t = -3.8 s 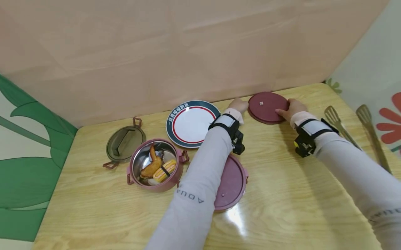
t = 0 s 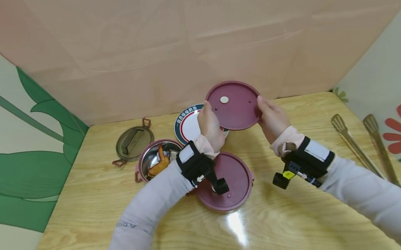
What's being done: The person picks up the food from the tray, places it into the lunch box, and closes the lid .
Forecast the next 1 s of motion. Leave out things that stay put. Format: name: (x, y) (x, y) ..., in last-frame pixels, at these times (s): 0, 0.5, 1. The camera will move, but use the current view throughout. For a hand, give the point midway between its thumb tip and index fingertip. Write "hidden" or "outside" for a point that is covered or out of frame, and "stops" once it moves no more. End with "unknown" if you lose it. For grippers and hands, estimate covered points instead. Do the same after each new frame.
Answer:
round maroon inner lid: (234, 106) (228, 109) (211, 125)
left hand: (221, 99) (217, 106) (193, 113)
right hand: (265, 96) (257, 100) (234, 108)

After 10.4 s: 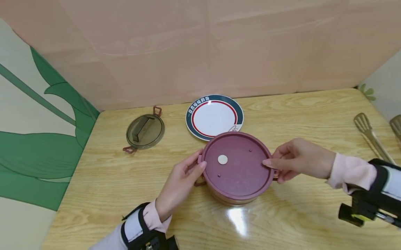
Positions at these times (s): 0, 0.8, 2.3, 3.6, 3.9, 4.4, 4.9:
pink lunch box tier with lid: (235, 202) (235, 202) (235, 202) (235, 201) (236, 202) (225, 196) (222, 197)
round maroon inner lid: (237, 165) (237, 165) (237, 166) (238, 166) (238, 165) (225, 160) (223, 160)
pink steel-lined lunch box tier with food: (236, 191) (237, 191) (237, 192) (237, 191) (237, 191) (225, 187) (222, 187)
left hand: (215, 154) (210, 155) (210, 162) (211, 159) (211, 160) (202, 152) (198, 154)
right hand: (277, 168) (282, 157) (278, 162) (278, 160) (277, 160) (268, 153) (267, 154)

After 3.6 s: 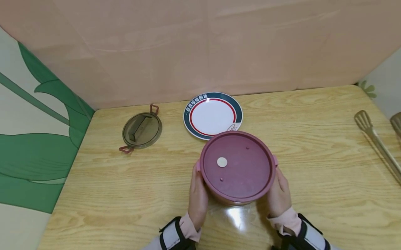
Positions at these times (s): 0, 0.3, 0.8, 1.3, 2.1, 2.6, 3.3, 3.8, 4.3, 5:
pink lunch box tier with lid: (235, 203) (235, 203) (224, 198) (221, 198) stops
round maroon inner lid: (237, 166) (237, 166) (225, 160) (222, 160) stops
pink steel-lined lunch box tier with food: (237, 192) (236, 192) (224, 188) (222, 188) stops
left hand: (209, 159) (209, 160) (201, 152) (197, 154) (198, 152) (191, 156) (187, 159) (193, 154) (192, 154) (195, 156)
right hand: (278, 160) (277, 160) (268, 153) (267, 154) (266, 154) (267, 166) (255, 169) (256, 168) (267, 161) (261, 151)

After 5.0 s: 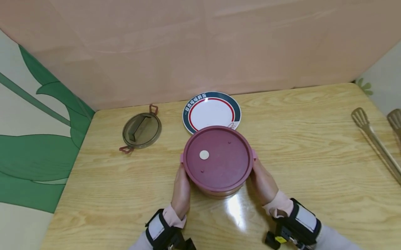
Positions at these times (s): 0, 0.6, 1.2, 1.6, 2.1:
pink lunch box tier with lid: (219, 195) (214, 198) (202, 200) stops
round maroon inner lid: (218, 158) (213, 161) (199, 165) stops
pink steel-lined lunch box tier with food: (218, 187) (213, 189) (200, 192) stops
right hand: (258, 149) (253, 151) (238, 151) (240, 127) (217, 87)

